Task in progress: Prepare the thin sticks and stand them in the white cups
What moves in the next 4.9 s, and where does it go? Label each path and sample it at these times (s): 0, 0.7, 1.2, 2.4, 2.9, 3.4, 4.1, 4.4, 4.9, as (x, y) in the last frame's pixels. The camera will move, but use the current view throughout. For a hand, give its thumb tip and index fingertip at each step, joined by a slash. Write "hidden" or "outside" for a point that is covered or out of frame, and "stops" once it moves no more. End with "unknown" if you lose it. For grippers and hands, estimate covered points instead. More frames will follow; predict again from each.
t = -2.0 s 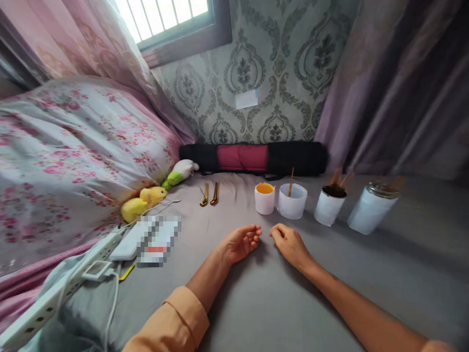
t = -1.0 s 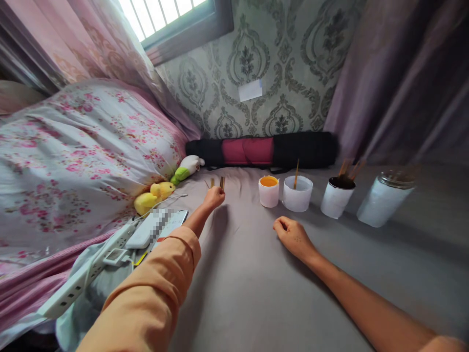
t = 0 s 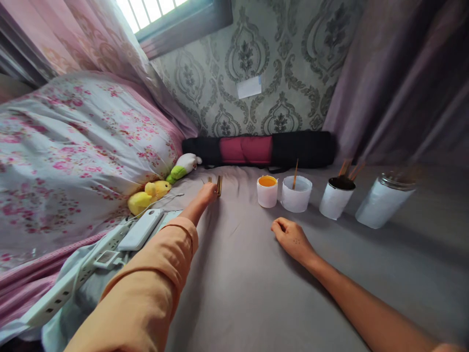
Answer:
thin golden stick: hidden hidden hidden (224, 189) (229, 193) (238, 201) (245, 210) (243, 207) (245, 200)
left hand: (217, 194)/(218, 192) (216, 194)/(218, 193) (216, 194)/(218, 194) (227, 202)/(226, 198) (235, 206)/(235, 201) (246, 214)/(246, 209) (259, 223)/(261, 219) (259, 224)/(261, 221) (258, 228)/(262, 223)

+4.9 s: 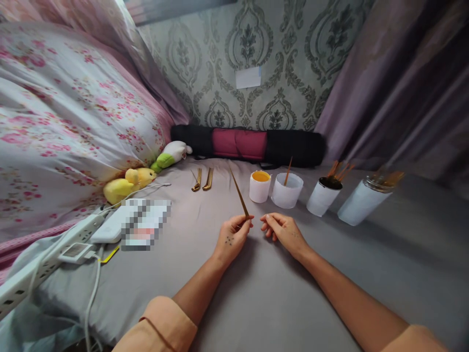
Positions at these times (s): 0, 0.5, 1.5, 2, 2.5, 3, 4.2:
thin golden stick: (240, 194) (256, 190) (271, 206) (274, 207) stops
left hand: (251, 221)/(255, 217) (255, 225)/(262, 220) (253, 229)/(260, 225) (254, 230)/(260, 226) (255, 230)/(262, 228) (260, 231)/(261, 226) (262, 230)/(265, 232)
right hand: (266, 216)/(260, 221) (267, 217)/(261, 219) (275, 212)/(267, 210) stops

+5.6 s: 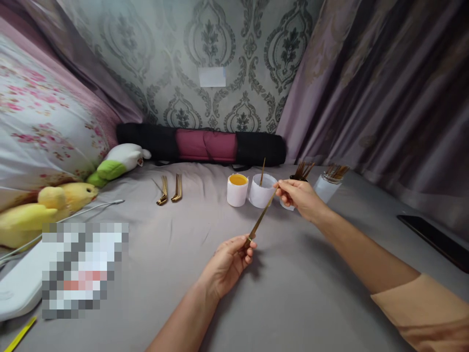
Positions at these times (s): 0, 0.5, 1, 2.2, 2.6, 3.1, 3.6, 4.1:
thin golden stick: (262, 214) (267, 200) (279, 170) (267, 174) (266, 174) stops
right hand: (277, 182)/(274, 188) (284, 167)/(281, 173) (298, 134)/(294, 142) (269, 154)/(268, 159) (267, 159)/(266, 163) (268, 159)/(266, 164) (267, 163)/(264, 166) (261, 165)/(261, 168)

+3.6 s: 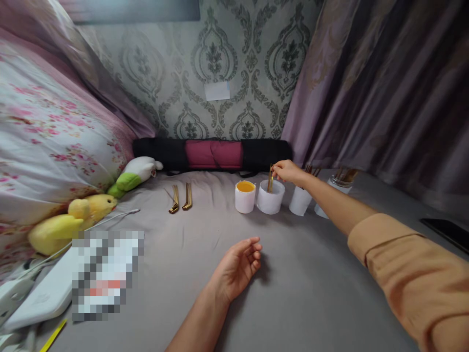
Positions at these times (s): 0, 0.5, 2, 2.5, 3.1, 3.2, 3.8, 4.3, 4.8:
left hand: (253, 241)/(258, 239) (254, 241)/(258, 239) (254, 242)/(259, 240) (254, 242)/(259, 240) (256, 241)/(259, 240) (256, 241)/(259, 240) (236, 227)/(235, 226) (219, 216)/(218, 215) (212, 207)/(208, 208)
right hand: (273, 169)/(270, 172) (268, 171)/(267, 174) (290, 165)/(286, 171) (277, 193)/(277, 204) (267, 219)/(266, 230) stops

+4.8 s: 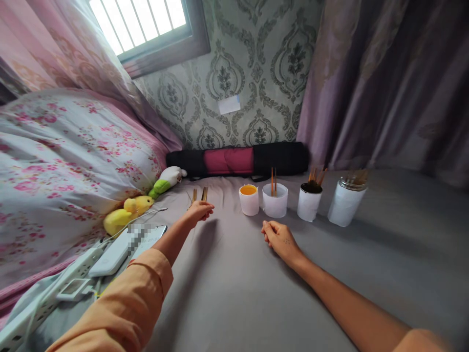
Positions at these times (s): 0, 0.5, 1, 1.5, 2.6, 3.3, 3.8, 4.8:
left hand: (216, 208)/(213, 208) (207, 200)/(204, 202) (198, 201)/(198, 202) (198, 204)/(199, 202) (200, 206)/(199, 204) (199, 206)/(200, 204) (202, 204)/(200, 200) (208, 201)/(207, 199)

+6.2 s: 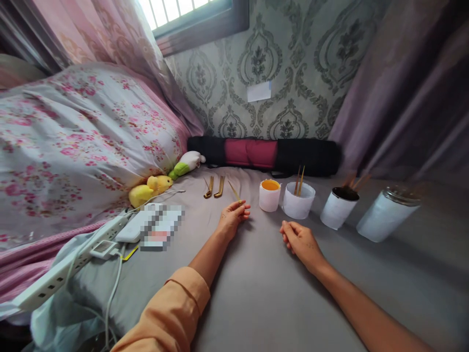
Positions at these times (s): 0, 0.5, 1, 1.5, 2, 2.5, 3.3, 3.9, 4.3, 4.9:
thin golden stick: (234, 192) (244, 198) (251, 198) (259, 192) (276, 196) (289, 206) (289, 216) stops
left hand: (247, 206)/(246, 202) (258, 216)/(258, 211) (262, 222)/(264, 218) (262, 225)/(267, 219) (266, 229)/(273, 227) (266, 233)/(274, 229) (264, 236)/(272, 234) (266, 237)/(272, 237) (269, 240)/(275, 240) (271, 243)/(276, 237)
right hand: (282, 222)/(280, 233) (283, 223)/(280, 233) (283, 223)/(280, 233) (283, 223)/(280, 232) (282, 223)/(280, 231) (284, 223)/(278, 223) stops

